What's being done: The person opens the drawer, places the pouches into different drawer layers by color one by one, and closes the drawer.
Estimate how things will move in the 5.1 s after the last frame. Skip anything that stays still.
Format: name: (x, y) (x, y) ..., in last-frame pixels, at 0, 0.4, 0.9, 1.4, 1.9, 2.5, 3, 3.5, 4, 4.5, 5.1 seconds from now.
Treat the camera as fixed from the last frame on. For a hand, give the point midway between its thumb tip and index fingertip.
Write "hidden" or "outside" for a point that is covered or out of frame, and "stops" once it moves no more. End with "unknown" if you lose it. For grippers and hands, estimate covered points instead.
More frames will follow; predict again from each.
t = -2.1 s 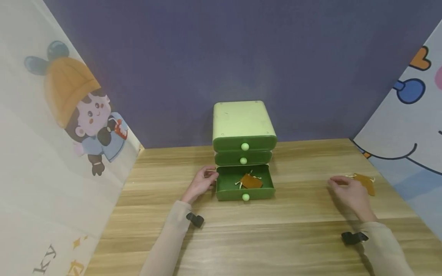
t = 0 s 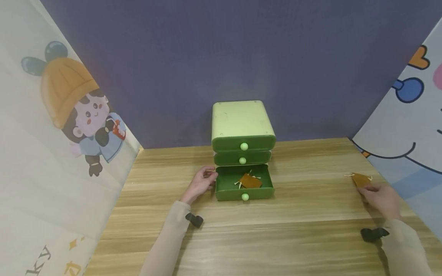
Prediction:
orange-brown drawstring pouch: (362, 181) (361, 181) (357, 180) (347, 180) (337, 179) (321, 178) (315, 178) (310, 178) (303, 178) (296, 177) (289, 177)
right hand: (368, 190) (368, 190) (367, 188) (361, 187) (351, 186) (335, 184) (328, 184) (323, 183) (316, 182) (308, 182) (302, 181)

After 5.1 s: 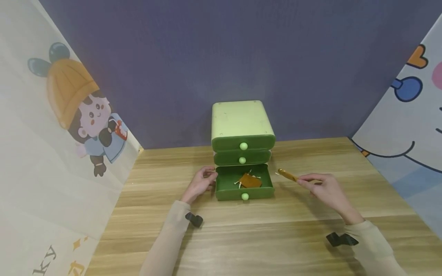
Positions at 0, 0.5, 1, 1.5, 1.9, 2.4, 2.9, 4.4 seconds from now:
orange-brown drawstring pouch: (289, 176) (283, 176) (277, 176) (273, 175) (268, 176) (264, 175) (258, 173) (251, 181)
right hand: (301, 181) (296, 182) (290, 181) (285, 181) (281, 181) (275, 181) (269, 179) (260, 176)

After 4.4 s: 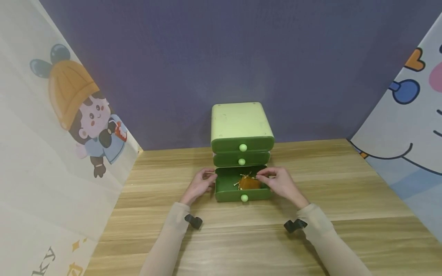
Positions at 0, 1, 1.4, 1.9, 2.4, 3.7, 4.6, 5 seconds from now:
right hand: (260, 178) (256, 187) (249, 200) (246, 203) (245, 202) (245, 197) (245, 193) (245, 192)

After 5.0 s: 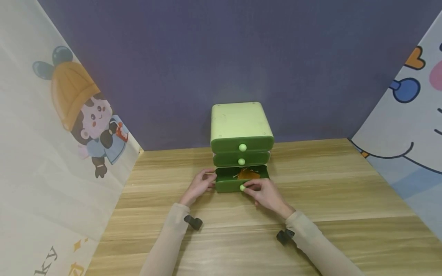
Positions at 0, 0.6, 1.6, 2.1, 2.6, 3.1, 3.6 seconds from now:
green drawer with round knob: (242, 182) (242, 182) (242, 180) (242, 178) (242, 177) (242, 174) (242, 173)
right hand: (245, 191) (245, 189) (245, 186) (244, 184) (244, 181) (244, 179) (244, 177)

